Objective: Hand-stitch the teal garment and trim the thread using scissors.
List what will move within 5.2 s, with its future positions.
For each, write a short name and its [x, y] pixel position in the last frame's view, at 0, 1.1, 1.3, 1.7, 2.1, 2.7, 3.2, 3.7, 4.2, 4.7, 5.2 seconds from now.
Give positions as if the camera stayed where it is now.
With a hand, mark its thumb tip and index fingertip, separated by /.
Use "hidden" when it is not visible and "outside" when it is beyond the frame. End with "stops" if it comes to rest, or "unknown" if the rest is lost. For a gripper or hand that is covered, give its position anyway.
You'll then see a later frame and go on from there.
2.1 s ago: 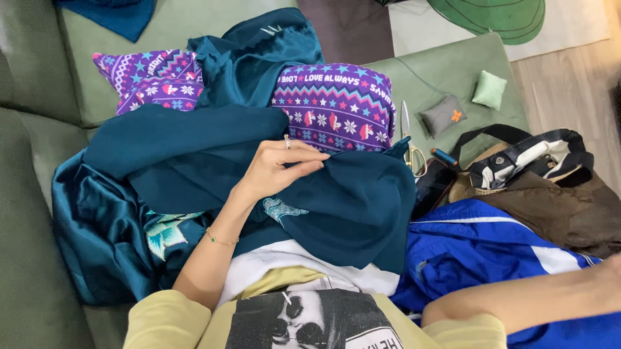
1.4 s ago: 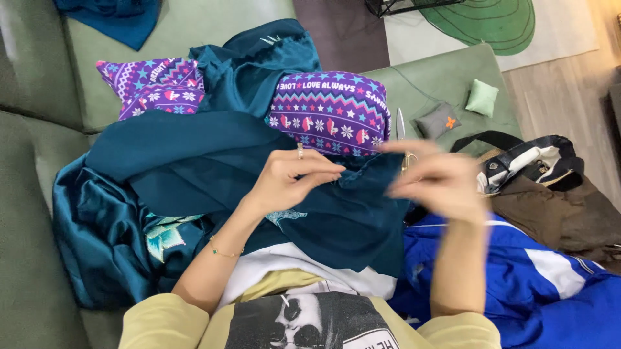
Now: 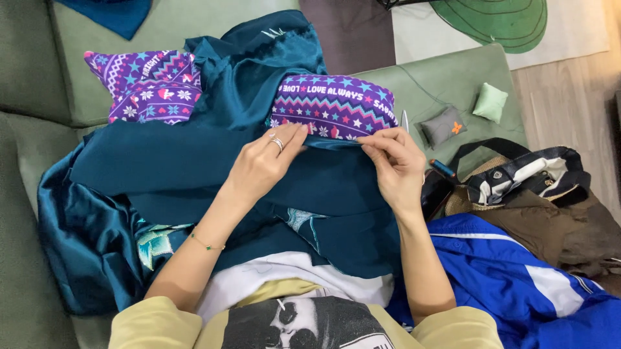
teal satin garment: [209, 174] [205, 173] [205, 171] [209, 170] [209, 169] [212, 167] [212, 171] [221, 176] [222, 175] [214, 171] [212, 166]
sewing needle with thread: hidden [367, 149] [372, 152] [360, 142] [358, 141] [341, 138] [352, 146] [359, 179] [362, 189] [388, 141] [397, 144]
left hand: [304, 141]/[311, 127] [305, 127]/[319, 128] [311, 129]/[324, 130] [328, 130]/[323, 124] [318, 131]/[316, 130] [319, 129]/[319, 128] [340, 160]/[341, 158] [344, 191]/[350, 192] [343, 191]/[346, 192] [326, 133]/[338, 126] [340, 127]/[345, 120]
right hand: [365, 141]/[359, 137] [371, 149]/[378, 168] [376, 152]/[390, 166] [374, 140]/[363, 140] [375, 139]/[363, 140] [355, 133]/[346, 137] [360, 142]/[360, 142] [366, 179]/[377, 190] [368, 190]/[384, 195] [395, 142]/[405, 150] [402, 145]/[412, 153]

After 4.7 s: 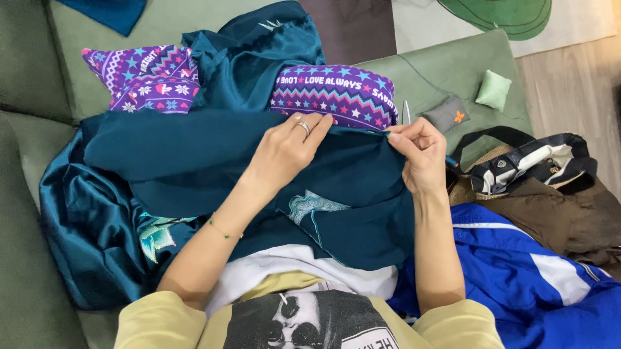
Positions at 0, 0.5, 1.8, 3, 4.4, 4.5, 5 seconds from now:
sewing needle with thread: [384, 133] [393, 136] [390, 131] [363, 169] [390, 131] stops
left hand: [319, 126]/[331, 118] [334, 119]/[338, 112] [351, 126]/[345, 127] [344, 169]/[340, 170] [339, 112]/[343, 110] [339, 110]/[344, 107] [347, 106]/[346, 107]
right hand: [391, 134]/[401, 141] [398, 136]/[408, 144] [393, 135]/[401, 143] [371, 169]/[383, 184] [397, 131]/[407, 143] [398, 130]/[408, 141] [397, 127]/[409, 138]

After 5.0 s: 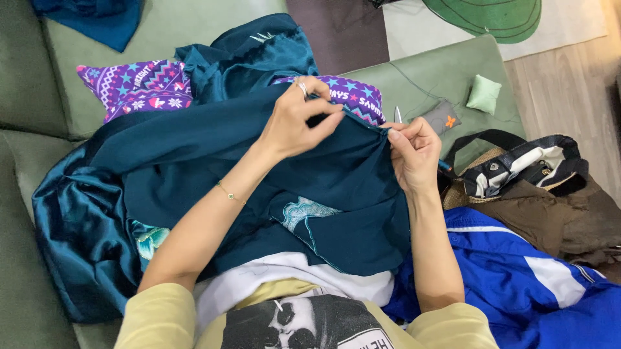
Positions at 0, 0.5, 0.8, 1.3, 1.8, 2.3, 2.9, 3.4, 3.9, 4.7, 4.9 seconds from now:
teal satin garment: [206, 163] [206, 166] [207, 175] [211, 176] [216, 174] [217, 176] [215, 176] [202, 177] [201, 174] [206, 175] [207, 175]
sewing needle with thread: [384, 130] [380, 133] [359, 147] [358, 169] [351, 169] [347, 173] hidden hidden hidden [334, 166] hidden
left hand: [338, 110]/[338, 111] [338, 121]/[333, 123] [345, 161]/[344, 162] [331, 162]/[332, 163] [334, 173]/[332, 175] [333, 176]/[336, 184] [333, 171]/[336, 179] [330, 189]/[330, 174] [321, 171]/[328, 162] [326, 171]/[331, 161] [327, 169]/[333, 162]
right hand: [389, 130]/[401, 140] [382, 135]/[390, 144] [368, 147]/[375, 161] [369, 164]/[384, 179] [362, 167]/[372, 180] [359, 169]/[366, 175] [344, 167]/[345, 162] [432, 177]/[425, 182] [567, 240]/[547, 251] [335, 165]/[342, 157] [348, 161]/[348, 166]

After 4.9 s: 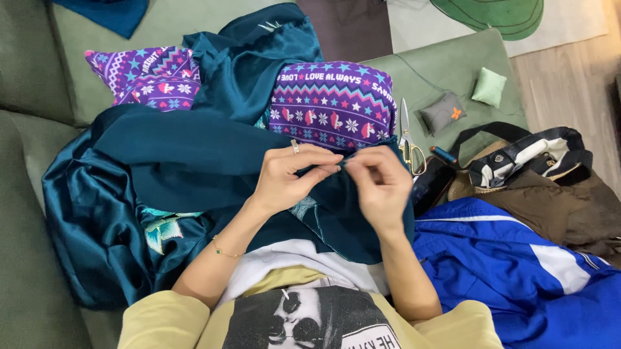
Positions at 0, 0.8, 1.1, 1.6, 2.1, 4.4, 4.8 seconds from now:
left hand: [334, 164]/[340, 158] [322, 149]/[325, 136] [324, 149]/[327, 138] [331, 155]/[333, 140] [330, 153]/[332, 143] [307, 143]/[312, 136] [369, 141]/[363, 128]
right hand: [355, 156]/[354, 162] [522, 340]/[526, 340] [548, 327]/[543, 338] [381, 181]/[384, 181] [380, 151]/[378, 159] outside [424, 148]/[428, 143]

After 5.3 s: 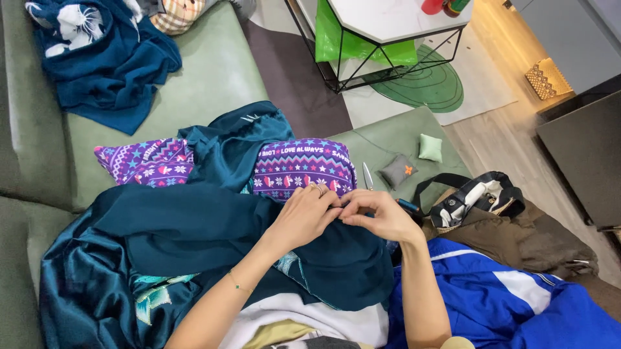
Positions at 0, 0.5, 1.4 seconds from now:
left hand: [338, 212]/[334, 208] [337, 217]/[313, 231] [291, 191]/[293, 190]
right hand: [343, 217]/[340, 219] [453, 210]/[454, 208] [387, 181]/[389, 178]

